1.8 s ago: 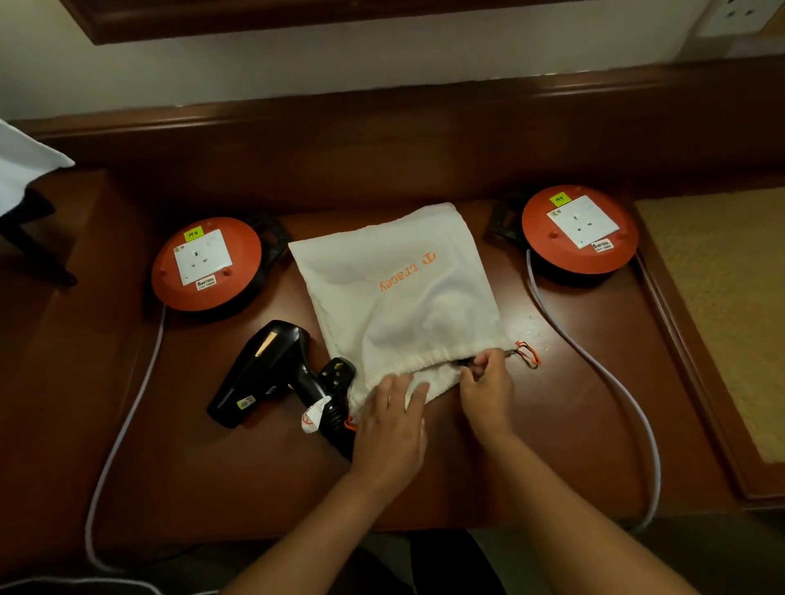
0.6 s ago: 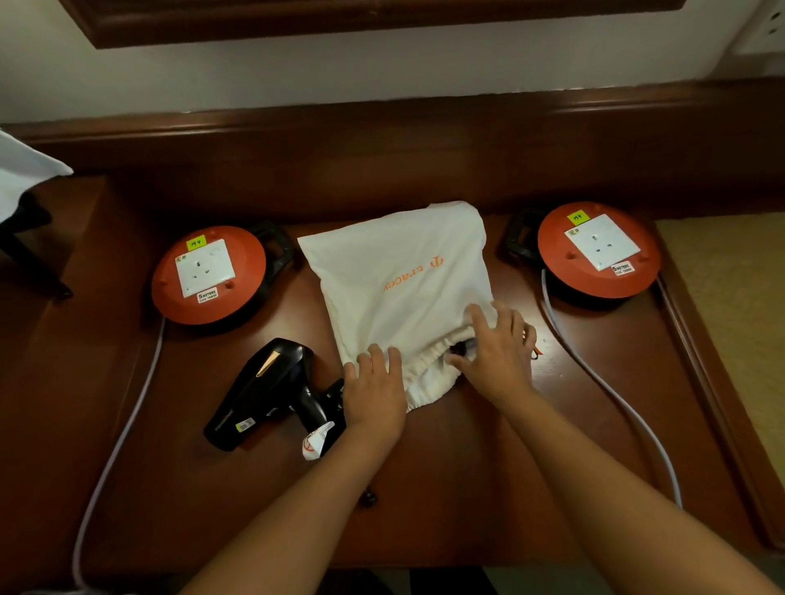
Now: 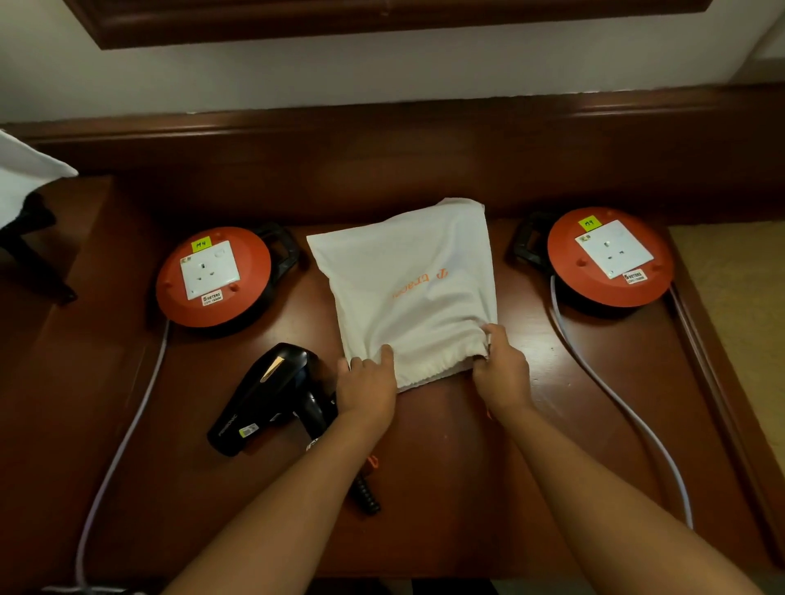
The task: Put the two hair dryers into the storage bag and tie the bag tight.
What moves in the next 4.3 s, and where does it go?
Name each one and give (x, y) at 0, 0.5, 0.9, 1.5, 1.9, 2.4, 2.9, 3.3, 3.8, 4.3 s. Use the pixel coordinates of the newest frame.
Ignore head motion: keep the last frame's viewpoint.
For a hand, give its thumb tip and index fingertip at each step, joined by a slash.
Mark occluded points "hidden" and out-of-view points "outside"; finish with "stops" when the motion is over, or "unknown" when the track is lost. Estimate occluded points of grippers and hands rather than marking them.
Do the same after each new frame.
black hair dryer: (281, 390) (281, 390) (281, 390) (295, 380) (298, 377) (296, 383) (284, 417) (254, 467) (294, 443) (426, 376)
left hand: (374, 379)/(382, 338) (333, 345)/(352, 309) (317, 361)/(314, 325) (250, 407)/(238, 370) (261, 401)/(250, 369) (263, 408)/(256, 383) (249, 450)/(245, 430) (212, 513)/(211, 500) (245, 499)/(242, 473) (315, 394)/(328, 372)
right hand: (482, 356)/(480, 327) (487, 362)/(494, 330) (487, 380)/(479, 352) (319, 458)/(360, 428) (302, 442)/(356, 390) (309, 440)/(347, 399) (307, 469)/(336, 424) outside/(307, 474) outside/(366, 481) (455, 475)/(515, 400)

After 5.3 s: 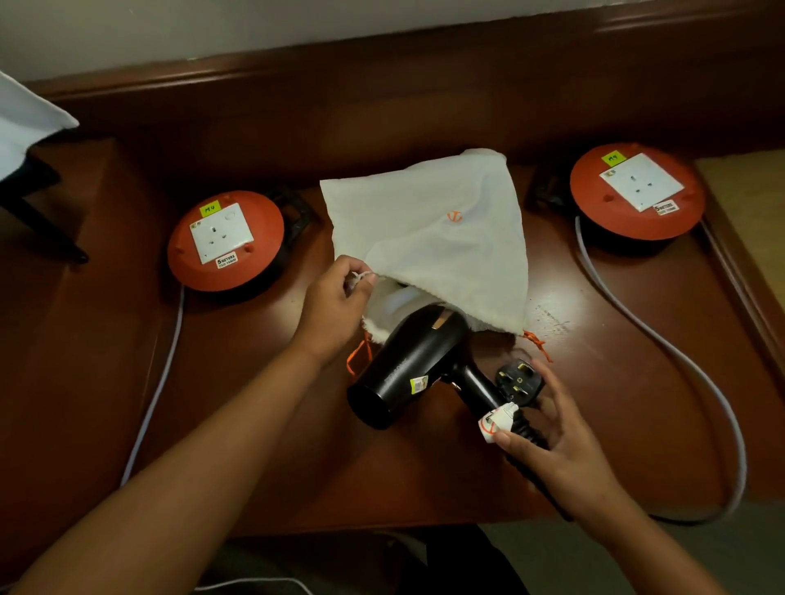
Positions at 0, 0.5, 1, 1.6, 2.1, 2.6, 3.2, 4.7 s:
white drawstring bag with orange cords: (432, 238) (426, 235) (423, 248) (422, 247) (415, 246) (416, 245) (415, 248) (404, 253)
black hair dryer: (428, 355) (414, 318) (446, 334) (422, 337) (399, 328) (376, 326) (368, 345) (428, 309)
left hand: (372, 276)/(373, 279) (338, 292)/(347, 286) (358, 320)/(364, 317) (355, 345)/(355, 354) (328, 331)/(326, 337) (349, 349)/(329, 328) (326, 363)/(330, 355) (415, 407)/(409, 377)
right hand: (492, 442)/(525, 356) (443, 383)/(498, 322) (423, 353)/(493, 310) (387, 331)/(463, 317) (367, 334)/(422, 316) (406, 335)/(416, 328) (345, 360)/(364, 364) (438, 326)/(440, 313)

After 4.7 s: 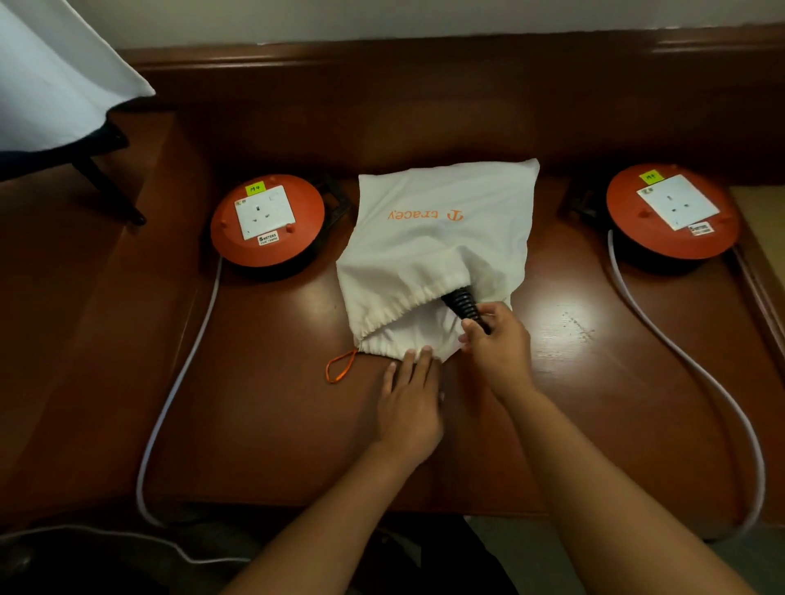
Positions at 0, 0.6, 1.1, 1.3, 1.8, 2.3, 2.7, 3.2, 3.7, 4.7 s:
white drawstring bag with orange cords: (437, 250) (433, 252) (433, 250) (434, 251) (437, 258) (438, 261) (443, 260) stops
black hair dryer: (461, 303) (461, 318) (463, 327) (471, 317) hidden hidden hidden hidden hidden hidden
left hand: (438, 398)/(433, 369) (428, 339)/(433, 304) (442, 334)/(456, 306) (454, 317)/(455, 304) (426, 330)/(439, 316) (389, 285)/(366, 268) (357, 277)/(344, 249) (387, 254)/(348, 249) (378, 293)/(337, 270) (329, 371)/(339, 380)
right hand: (469, 320)/(472, 308) (489, 336)/(498, 310) (505, 319)/(507, 316) (528, 339)/(530, 338) (528, 337)/(524, 339) (517, 365)/(515, 364) (517, 368)/(519, 368) (505, 365)/(513, 371) (533, 367)/(525, 351) (580, 360)/(580, 363)

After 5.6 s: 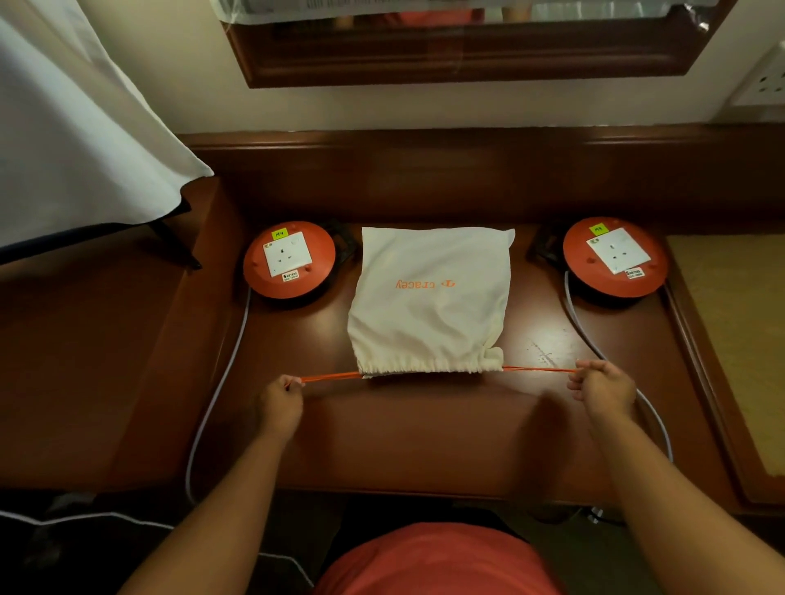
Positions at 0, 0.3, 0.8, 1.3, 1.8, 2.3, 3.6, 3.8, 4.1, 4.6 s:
white drawstring bag with orange cords: (430, 299) (429, 303) (430, 304) (430, 306) (431, 313) (430, 314) (430, 314) (429, 313) (431, 313) (435, 318)
left hand: (293, 389)/(302, 389) (311, 400)/(299, 380) (360, 387)/(355, 390) (329, 394)/(328, 400) (332, 408)/(319, 383) (374, 387)/(372, 392) (399, 391)/(398, 389) (394, 387)/(396, 393) (391, 379)/(388, 380) (380, 374)/(377, 376)
right hand: (585, 377)/(577, 361) (561, 384)/(565, 365) (499, 398)/(502, 392) (530, 386)/(529, 390) (525, 397)/(522, 379) (479, 397)/(479, 401) (447, 394)/(453, 387) (454, 389)/(455, 394) (467, 378)/(464, 381) (488, 385)/(485, 384)

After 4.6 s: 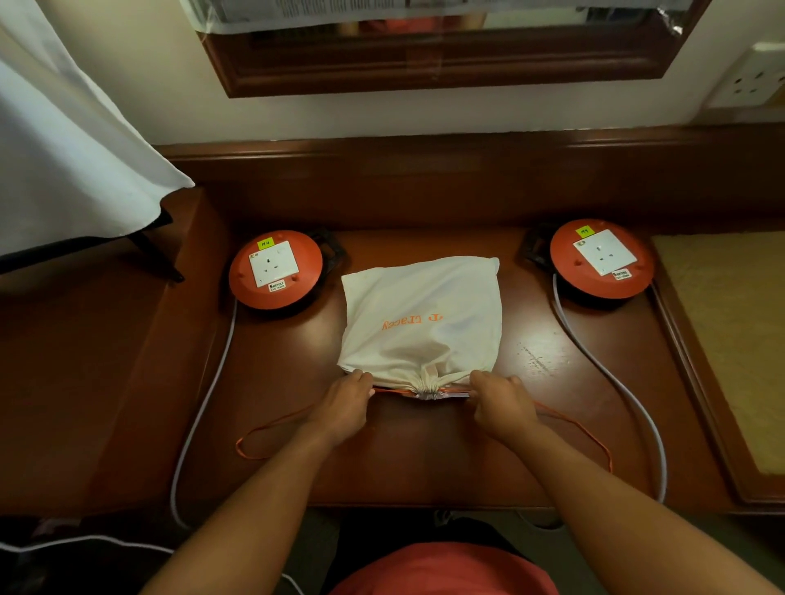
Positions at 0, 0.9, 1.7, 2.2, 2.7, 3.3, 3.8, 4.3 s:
white drawstring bag with orange cords: (423, 325) (425, 333) (427, 341) (422, 333) (422, 326) (425, 327) (426, 335) (425, 310)
left hand: (369, 384)/(366, 386) (399, 402)/(412, 409) (386, 359)/(405, 368) (392, 252)/(406, 261) (388, 227)/(389, 249) (364, 312)/(348, 309) (374, 308)/(370, 315) (378, 276)/(378, 278)
right hand: (479, 392)/(476, 391) (462, 391)/(455, 403) (505, 362)/(489, 368) (441, 253)/(434, 259) (433, 224)/(435, 238) (472, 289)/(487, 280) (457, 300)/(490, 284) (458, 282)/(488, 262)

